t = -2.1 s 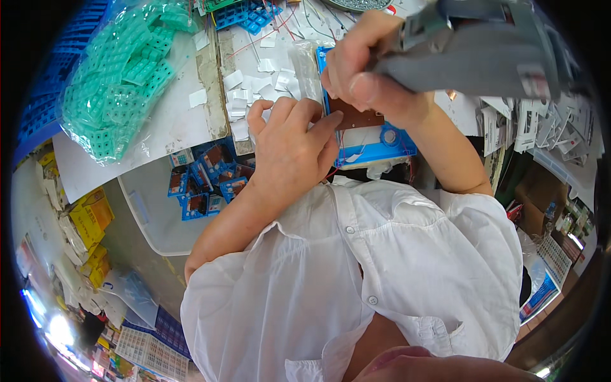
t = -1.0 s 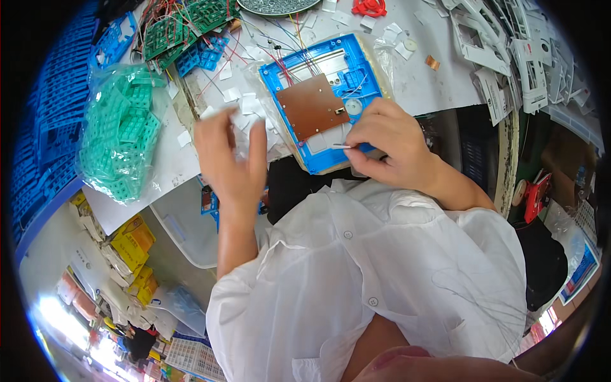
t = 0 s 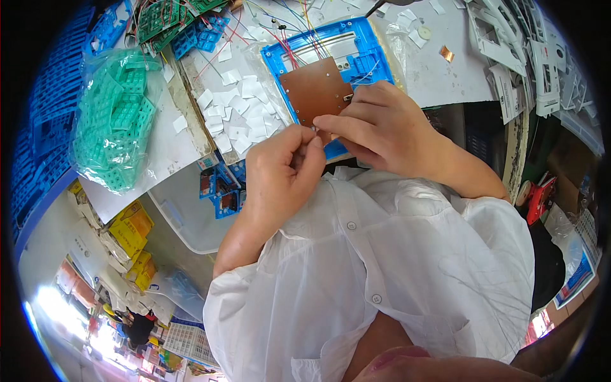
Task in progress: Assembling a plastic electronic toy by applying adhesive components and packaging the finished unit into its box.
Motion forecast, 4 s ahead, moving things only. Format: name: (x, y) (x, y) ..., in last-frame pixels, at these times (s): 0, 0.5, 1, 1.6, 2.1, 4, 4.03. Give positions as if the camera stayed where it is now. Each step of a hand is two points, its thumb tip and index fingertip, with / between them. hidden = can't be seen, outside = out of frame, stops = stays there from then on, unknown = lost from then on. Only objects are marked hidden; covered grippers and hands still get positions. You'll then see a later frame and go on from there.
copper foil tape piece: (320, 134) (333, 118) (335, 118) (337, 119) (333, 120) (337, 124) (337, 124)
left hand: (319, 142)/(316, 146) (329, 129)/(319, 125) (334, 138)/(325, 123) (329, 127)/(323, 119) (326, 133)/(326, 123) (328, 132)/(327, 133) (329, 132)/(327, 133)
right hand: (350, 141)/(328, 128) (346, 132)/(346, 120) (350, 131)/(349, 122) (350, 125)/(349, 112) (344, 119)/(344, 113) (349, 129)/(341, 117) (350, 129)/(341, 117)

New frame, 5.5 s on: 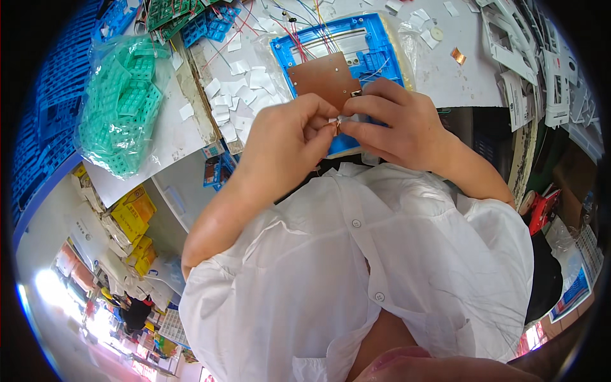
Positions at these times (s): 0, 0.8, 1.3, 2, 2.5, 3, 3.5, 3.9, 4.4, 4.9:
copper foil tape piece: (337, 125) (347, 118) (341, 125) (336, 125) (334, 124) (328, 124) (322, 127) (326, 123) stops
white tape backing paper: (334, 120) (338, 119) (341, 118) (334, 120) (317, 125) (300, 130) hidden hidden hidden hidden
red wires with small metal switch: (315, 166) (315, 166) (315, 166) (315, 166) (315, 166) (315, 166) (288, 143) (276, 124) (269, 138) (272, 141)
left hand: (330, 131)/(327, 118) (327, 127)/(334, 122) (328, 128)/(333, 119) (329, 130)/(325, 125) (325, 129)/(321, 121) (290, 137)/(279, 120) (287, 148)/(288, 154) (305, 101)/(305, 110) (291, 119)/(288, 124) (294, 124)/(292, 126)
right hand: (362, 136)/(353, 127) (363, 135)/(356, 119) (353, 125)/(357, 120) (364, 146)/(347, 125) (361, 146)/(342, 120) (367, 145)/(343, 119) (353, 154)/(330, 121) (356, 159)/(325, 125) (368, 163)/(336, 124) (374, 151)/(340, 126)

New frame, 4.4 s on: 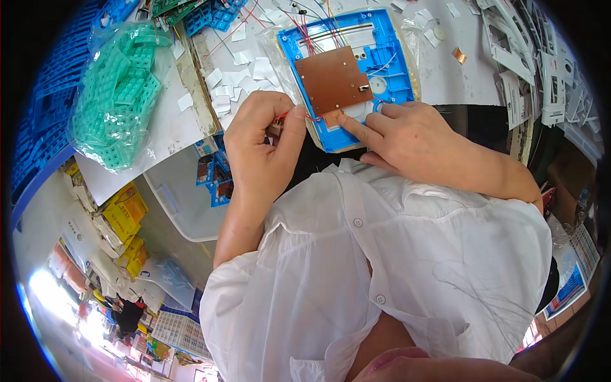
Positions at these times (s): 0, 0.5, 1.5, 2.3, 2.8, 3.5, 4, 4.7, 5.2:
red wires with small metal switch: (276, 127) (278, 130) (314, 103) (348, 143) (389, 145) (397, 137) (403, 122) stops
left hand: (296, 110)/(293, 116) (299, 115)/(297, 118) (326, 110)/(320, 103) (320, 145)/(328, 131) (320, 142)/(333, 126) (365, 133)/(377, 123) (367, 131)/(375, 123) (366, 136)/(374, 129) (363, 142)/(378, 134)
right hand: (370, 158)/(341, 118) (376, 147)/(344, 120) (368, 146)/(351, 113) (376, 159)/(364, 153) (385, 145)/(384, 140) (399, 146)/(395, 135) (406, 129)/(405, 120) stops

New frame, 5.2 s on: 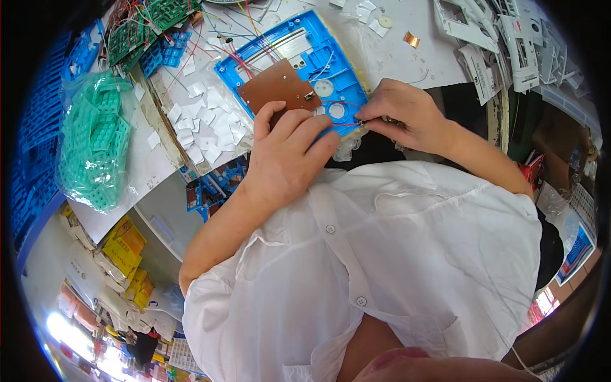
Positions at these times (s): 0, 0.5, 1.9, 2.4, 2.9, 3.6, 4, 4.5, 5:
thin colored wires with black components: (230, 45) (230, 45) (230, 45) (230, 45) (243, 69) (253, 70) (243, 64) (244, 62) (238, 60)
left hand: (324, 148)/(334, 137) (328, 147)/(357, 122) (320, 150)/(284, 74) (317, 152)/(301, 92) (275, 96)/(266, 88) (264, 97)/(262, 79) (253, 93)/(261, 64) (255, 91)/(269, 60) (256, 90)/(269, 61)
right hand: (369, 126)/(365, 118) (371, 116)/(370, 109) (295, 104)/(286, 91) (253, 40)/(246, 25) (272, 111)/(265, 104) (307, 28)/(309, 20) (315, 56)/(308, 51) (328, 62)/(325, 62) (310, 68)/(306, 60)

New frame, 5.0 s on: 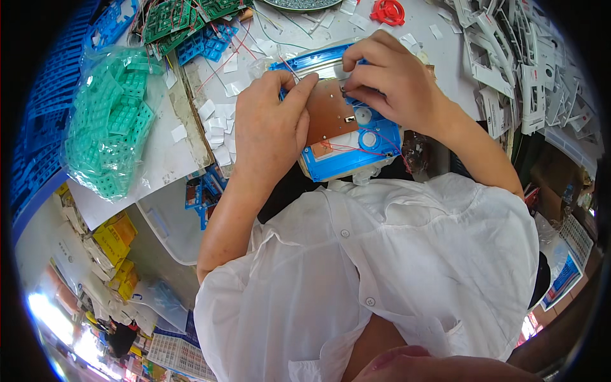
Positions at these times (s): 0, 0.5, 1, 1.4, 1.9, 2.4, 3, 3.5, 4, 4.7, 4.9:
thin colored wires with black components: (290, 71) (289, 70) (272, 63) (329, 74) (347, 63) (351, 61) (340, 72) (332, 81) (331, 86) (328, 95) (328, 95)
left hand: (296, 103)/(315, 77) (297, 103)/(313, 78) (285, 64)/(276, 58) (321, 78)/(321, 72) (325, 80)/(331, 77) (326, 79)/(330, 78) (339, 106)/(335, 91) (322, 72)/(312, 68) (325, 77)/(318, 71) (339, 121)/(341, 87) (336, 124)/(341, 89)
right hand: (354, 92)/(353, 84) (359, 94)/(356, 83) (358, 110)/(354, 92) (361, 111)/(352, 93) (395, 97)/(384, 75) (403, 95)/(393, 73) (399, 98)/(391, 76) (357, 112)/(347, 93) (356, 110)/(346, 86) (370, 120)/(357, 93) (369, 118)/(356, 93)

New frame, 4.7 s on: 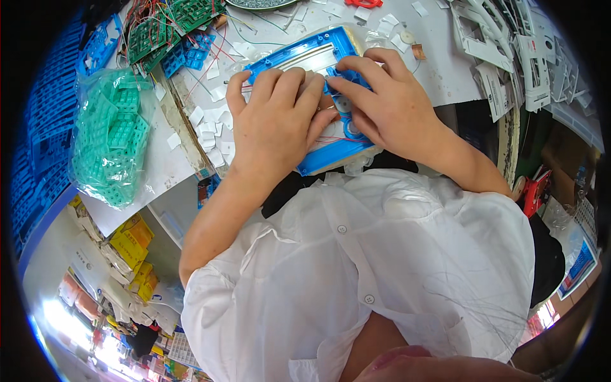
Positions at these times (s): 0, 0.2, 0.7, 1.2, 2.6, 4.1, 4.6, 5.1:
thin colored wires with black components: (310, 88) (311, 88) (244, 85) (253, 78) (289, 77) (308, 98) (280, 76) (273, 75)
long black plastic part: hidden hidden hidden hidden hidden outside outside (343, 97)
left hand: (324, 113)/(322, 79) (323, 116)/(321, 81) (253, 121)/(230, 102) (255, 90)/(249, 69) (287, 85)/(281, 81) (299, 104)/(298, 98) (273, 86)/(272, 77) (266, 84)/(266, 77)
right hand: (357, 108)/(339, 83) (356, 107)/(338, 83) (381, 76)/(363, 64) (367, 73)/(351, 62) (326, 85)/(301, 63) outside outside (347, 76)/(333, 65)

